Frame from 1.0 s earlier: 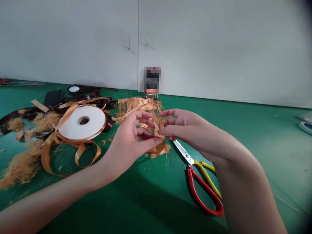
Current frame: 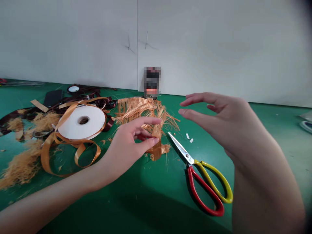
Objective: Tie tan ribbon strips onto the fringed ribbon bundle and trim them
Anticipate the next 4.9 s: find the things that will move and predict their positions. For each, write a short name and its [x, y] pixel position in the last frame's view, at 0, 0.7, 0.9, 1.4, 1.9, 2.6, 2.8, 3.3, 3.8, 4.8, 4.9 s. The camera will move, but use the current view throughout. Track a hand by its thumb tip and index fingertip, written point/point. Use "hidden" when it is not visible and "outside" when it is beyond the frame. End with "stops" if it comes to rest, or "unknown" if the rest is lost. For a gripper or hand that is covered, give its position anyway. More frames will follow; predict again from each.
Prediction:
frayed tan ribbon strip: [156, 138] [163, 137] [164, 137] [163, 137] [168, 140] [168, 139] [166, 139] [166, 140] [166, 140] [164, 139] [165, 137]
left hand: [159, 137]/[162, 122] [168, 137]/[167, 120] [169, 138]/[169, 119] [169, 139]/[168, 120] [172, 144]/[173, 121] [171, 144]/[170, 120] [171, 145]/[170, 119] [171, 144]/[170, 121] [170, 145]/[170, 121] [167, 139]/[166, 119] [167, 136]/[161, 122]

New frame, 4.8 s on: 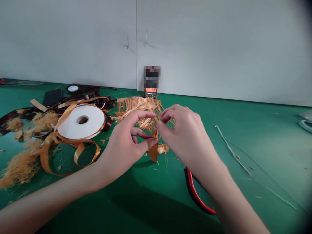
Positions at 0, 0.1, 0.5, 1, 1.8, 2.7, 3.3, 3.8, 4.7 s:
frayed tan ribbon strip: [154, 139] [155, 138] [151, 138] [155, 138] [153, 138] [158, 135] [155, 141] [158, 142] [162, 141]
left hand: [157, 139]/[156, 120] [157, 136]/[151, 122] [153, 134]/[146, 124] [157, 134]/[151, 124] [151, 125]/[147, 125] [137, 110]/[142, 111] [156, 134]/[148, 145] [154, 129]/[149, 141] [156, 128]/[150, 121]
right hand: [162, 122]/[161, 130] [162, 122]/[159, 128] [166, 124]/[167, 116] [154, 131]/[157, 145] [154, 137]/[160, 145] [156, 133]/[161, 138] [155, 143]/[166, 147] [156, 142]/[165, 145] [158, 136]/[162, 142]

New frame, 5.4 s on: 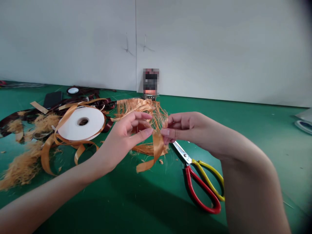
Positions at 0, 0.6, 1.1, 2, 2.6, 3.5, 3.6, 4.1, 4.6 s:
frayed tan ribbon strip: [158, 140] [156, 139] [156, 137] [156, 139] [155, 143] [145, 146] [144, 146] [136, 144] [142, 145]
left hand: [154, 128]/[152, 121] [158, 130]/[154, 121] [157, 134]/[156, 126] [162, 135]/[158, 122] [161, 137]/[156, 125] [151, 148]/[151, 135] [148, 150]/[150, 137] [136, 145]/[140, 135] [145, 145]/[135, 142]
right hand: [159, 135]/[165, 138] [159, 133]/[163, 129] [157, 138]/[164, 132] [165, 115]/[163, 121] [155, 125]/[158, 129] [171, 124]/[181, 132] [172, 125]/[182, 133] [166, 145]/[173, 141] [179, 118]/[164, 128]

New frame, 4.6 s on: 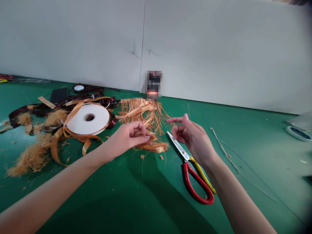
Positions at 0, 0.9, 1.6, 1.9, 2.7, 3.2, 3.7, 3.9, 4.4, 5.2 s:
frayed tan ribbon strip: [149, 136] [154, 143] [150, 143] [149, 143] [151, 143] [149, 141] [151, 142] [151, 142] [151, 144] [148, 144]
left hand: [151, 137]/[143, 134] [157, 147]/[147, 139] [151, 145]/[144, 139] [152, 143]/[148, 137] [152, 145]/[150, 140] [149, 142]/[146, 137] [150, 143]/[147, 139] [150, 144]/[147, 139] [151, 147]/[149, 142] [148, 147]/[147, 142]
right hand: [181, 116]/[167, 124] [169, 129]/[173, 136] [164, 142]/[171, 141] [183, 121]/[174, 138] [156, 135]/[156, 138] [167, 127]/[165, 135] [156, 137]/[157, 144] [159, 136]/[159, 144] [168, 129]/[171, 146] [189, 122]/[190, 134]

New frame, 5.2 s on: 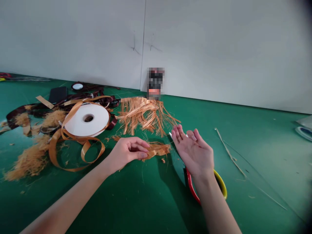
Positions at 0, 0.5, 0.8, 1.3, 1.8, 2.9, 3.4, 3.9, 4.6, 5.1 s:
frayed tan ribbon strip: [149, 152] [145, 148] [146, 150] [148, 150] [150, 150] [148, 149] [145, 149] [144, 147] [133, 142] [143, 142]
left hand: [149, 155]/[148, 149] [144, 149]/[146, 141] [146, 153]/[147, 142] [148, 153]/[148, 143] [149, 152]/[149, 144] [146, 155]/[146, 144] [144, 151]/[143, 141] [143, 147]/[143, 139] [134, 142]/[135, 134] [145, 146]/[143, 131]
right hand: [194, 128]/[196, 142] [162, 143]/[164, 146] [189, 128]/[183, 140] [160, 149]/[158, 143] [165, 145]/[165, 151] [172, 143]/[172, 149] [172, 142]/[171, 148] [164, 139]/[165, 152] [189, 128]/[193, 144] [155, 143]/[151, 151]

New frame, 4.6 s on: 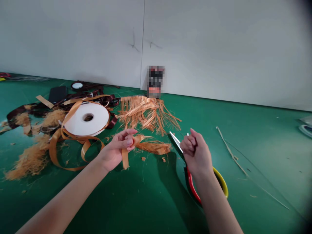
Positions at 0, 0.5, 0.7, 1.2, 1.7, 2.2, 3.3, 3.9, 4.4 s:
frayed tan ribbon strip: [133, 142] [143, 142] [151, 144] [148, 149] [150, 150] [148, 152] [150, 148] [150, 151] [148, 150]
left hand: [133, 141]/[135, 133] [145, 146]/[143, 130] [150, 152]/[149, 136] [146, 143]/[141, 135] [134, 132]/[137, 133] [147, 149]/[144, 155] [130, 133]/[140, 132] [148, 154]/[151, 144] [139, 145]/[142, 142]
right hand: [190, 127]/[194, 144] [155, 143]/[151, 151] [150, 145]/[148, 150] [146, 151]/[149, 156] [148, 151]/[149, 153] [150, 153]/[152, 155] [155, 144]/[154, 151] [155, 144]/[155, 151] [154, 146]/[156, 153]

